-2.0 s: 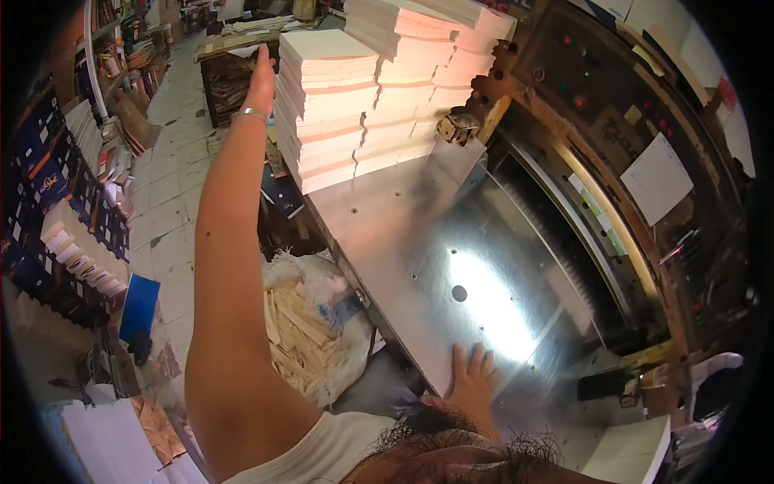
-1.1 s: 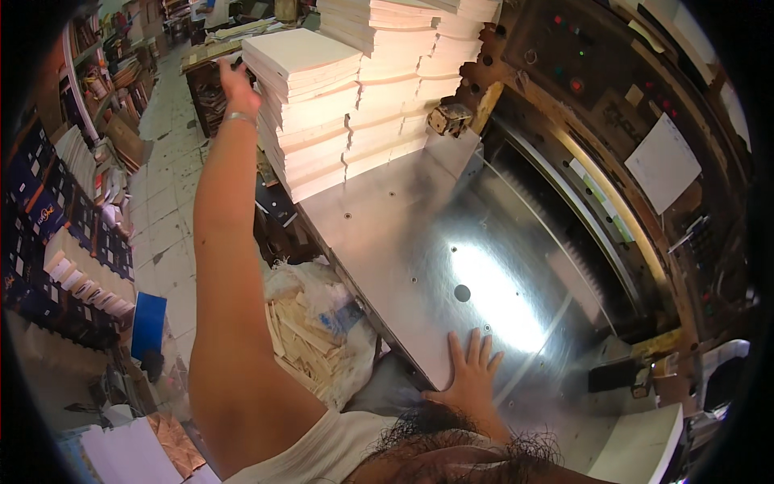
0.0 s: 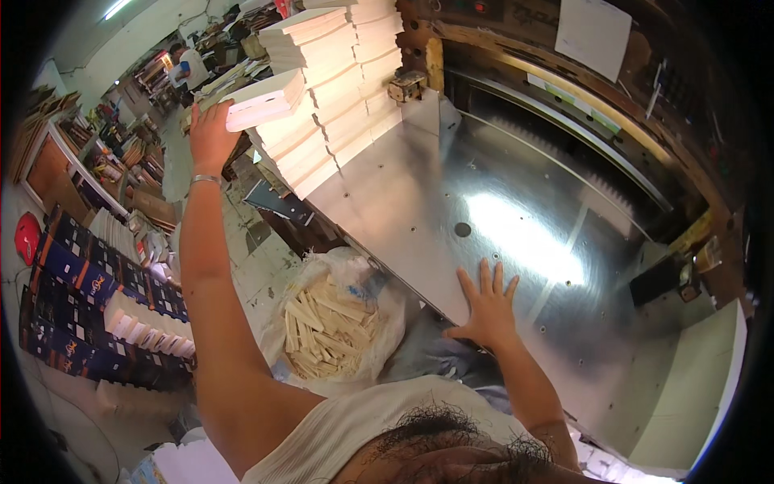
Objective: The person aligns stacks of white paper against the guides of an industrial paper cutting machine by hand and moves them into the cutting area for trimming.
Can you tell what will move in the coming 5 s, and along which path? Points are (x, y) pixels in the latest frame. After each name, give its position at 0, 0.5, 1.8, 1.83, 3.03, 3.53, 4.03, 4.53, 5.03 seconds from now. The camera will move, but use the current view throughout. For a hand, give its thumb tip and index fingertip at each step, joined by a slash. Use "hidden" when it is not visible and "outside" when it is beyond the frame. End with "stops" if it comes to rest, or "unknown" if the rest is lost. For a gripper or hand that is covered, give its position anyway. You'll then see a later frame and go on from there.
stack of white paper: (265, 100) (352, 174) (500, 299) (500, 299) (502, 326) (502, 320) (500, 328) (503, 327) (505, 324)
left hand: (237, 121)/(231, 100) (263, 160)/(272, 127) (458, 304)/(460, 287) (461, 304)/(463, 287) (466, 327)/(468, 298) (472, 335)/(477, 311) (464, 336)/(468, 312) (466, 338)/(473, 311) (466, 337)/(472, 316)

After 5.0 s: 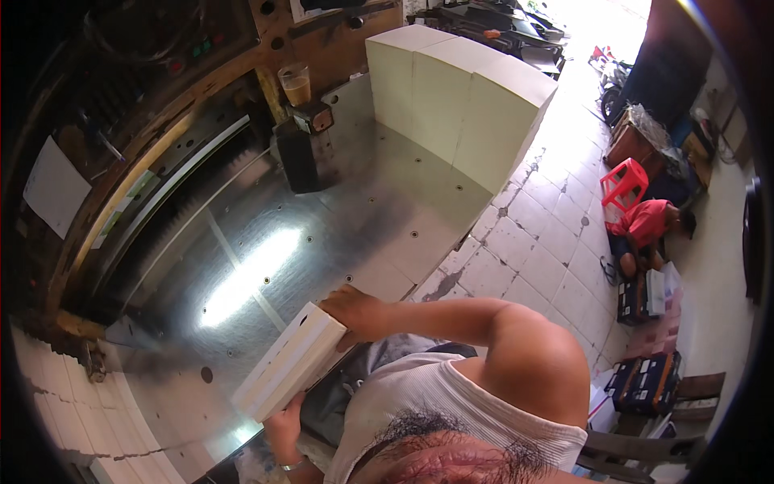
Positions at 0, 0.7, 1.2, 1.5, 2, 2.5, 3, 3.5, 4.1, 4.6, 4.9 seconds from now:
stack of white paper: (290, 361) (292, 361) (290, 362) (291, 360) (294, 361) (295, 364) (279, 368) (264, 375) (249, 364) (186, 326) (162, 308)
left hand: (303, 395)/(286, 383) (290, 407)/(261, 390) (287, 409)/(252, 390) (284, 407)/(249, 390) (288, 410)/(254, 391) (305, 414)/(295, 408) (303, 402)/(310, 403) (302, 403)/(315, 391) (295, 420)/(305, 405) (212, 402)/(191, 407) (194, 377)/(168, 385)
right hand: (344, 349)/(315, 314) (346, 346)/(320, 311) (343, 345)/(318, 311) (344, 345)/(319, 309) (343, 343)/(320, 310) (301, 321)/(291, 314) (252, 317)/(241, 307) (308, 363)/(275, 322) (306, 370)/(277, 358) (230, 334)/(208, 320) (194, 311)/(176, 298)

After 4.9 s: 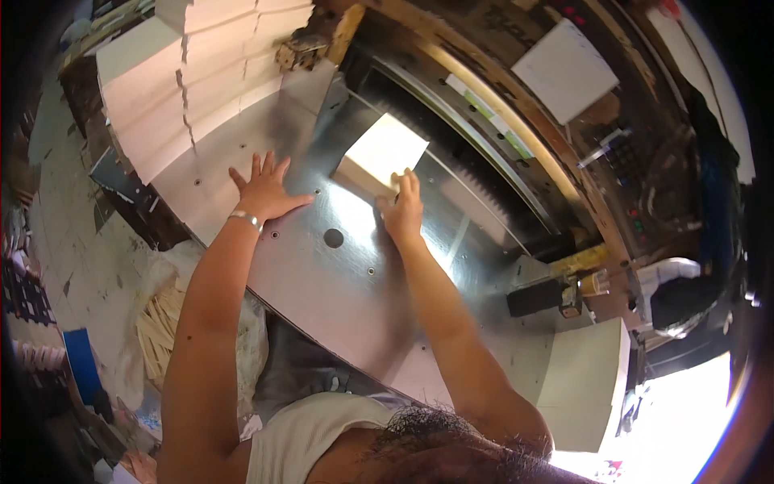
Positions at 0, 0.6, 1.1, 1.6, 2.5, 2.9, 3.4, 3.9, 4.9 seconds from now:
stack of white paper: (381, 157) (375, 98) (377, 100) (387, 101) stops
right hand: (382, 200)/(396, 177) (388, 127)/(401, 111) (391, 115)/(405, 100) (394, 114)/(412, 107) (393, 112)/(407, 110) (390, 115)/(406, 111) (386, 117)/(405, 111) (377, 122)/(397, 111) (378, 117)/(398, 108)

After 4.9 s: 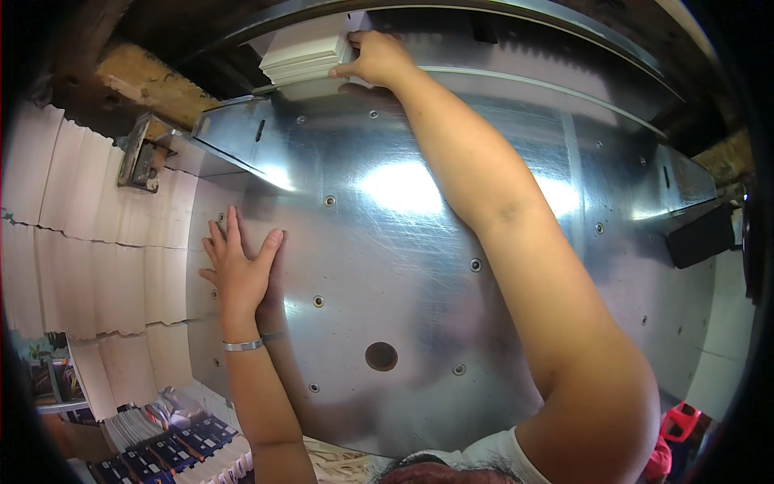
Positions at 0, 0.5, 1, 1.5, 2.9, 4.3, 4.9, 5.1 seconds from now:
stack of white paper: hidden hidden hidden hidden (91, 316) (84, 380) (434, 444) (494, 422)
right hand: (331, 76)/(347, 40) (331, 76)/(352, 50) (318, 63)/(352, 49) (323, 73)/(357, 45) (414, 355)/(406, 277) (404, 344)/(398, 274) (568, 438)/(503, 397) (557, 433)/(562, 378)

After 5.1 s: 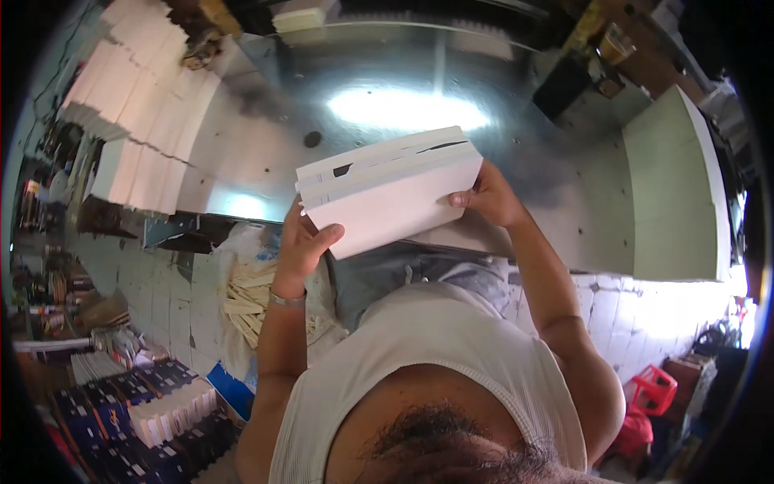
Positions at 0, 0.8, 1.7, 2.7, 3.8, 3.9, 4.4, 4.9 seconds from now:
stack of white paper: (388, 190) (405, 187) (423, 205) (423, 193) (417, 202) (415, 207) (383, 197) (409, 165)
left hand: (336, 222)/(325, 182) (377, 222)/(359, 198) (389, 231)/(377, 203) (387, 233)/(374, 197) (393, 243)/(376, 206) (393, 247)/(379, 217) (383, 235)/(329, 187) (377, 218)/(355, 169)
right hand: (444, 196)/(437, 154) (446, 212)/(462, 178) (450, 227)/(455, 202) (471, 212)/(470, 161) (418, 226)/(394, 183) (419, 230)/(395, 188) (429, 224)/(407, 164) (426, 207)/(424, 160)

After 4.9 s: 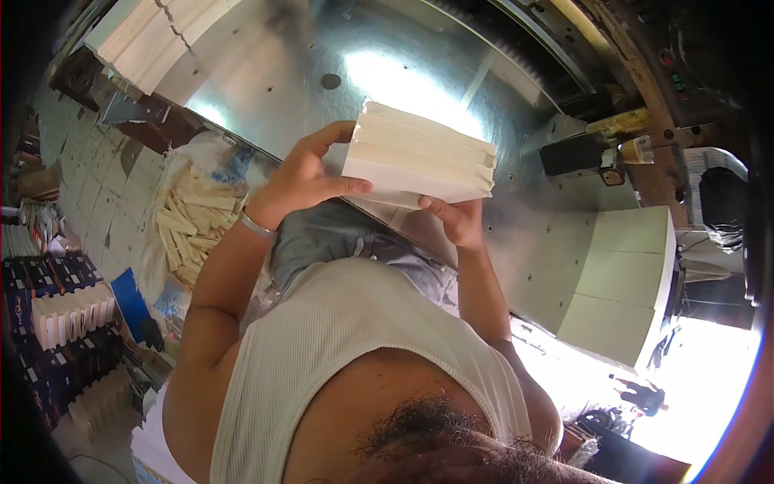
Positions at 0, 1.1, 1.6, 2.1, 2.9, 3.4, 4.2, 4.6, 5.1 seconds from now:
stack of white paper: (421, 155) (437, 177) (489, 255) (470, 257) (467, 259) (473, 261) (461, 256) (454, 255) (461, 257)
left hand: (371, 189)/(371, 133) (364, 189)/(370, 137) (454, 232)/(491, 199) (428, 239)/(454, 211) (426, 237)/(453, 210) (439, 239)/(467, 183) (429, 242)/(449, 220) (427, 240)/(440, 223) (413, 233)/(432, 216)
right hand: (418, 200)/(434, 156) (490, 241)/(513, 197) (473, 304)/(491, 294) (463, 294)/(473, 285) (456, 298)/(467, 289) (455, 300)/(467, 291) (451, 298)/(467, 288) (445, 299)/(465, 287) (477, 313)/(522, 298)

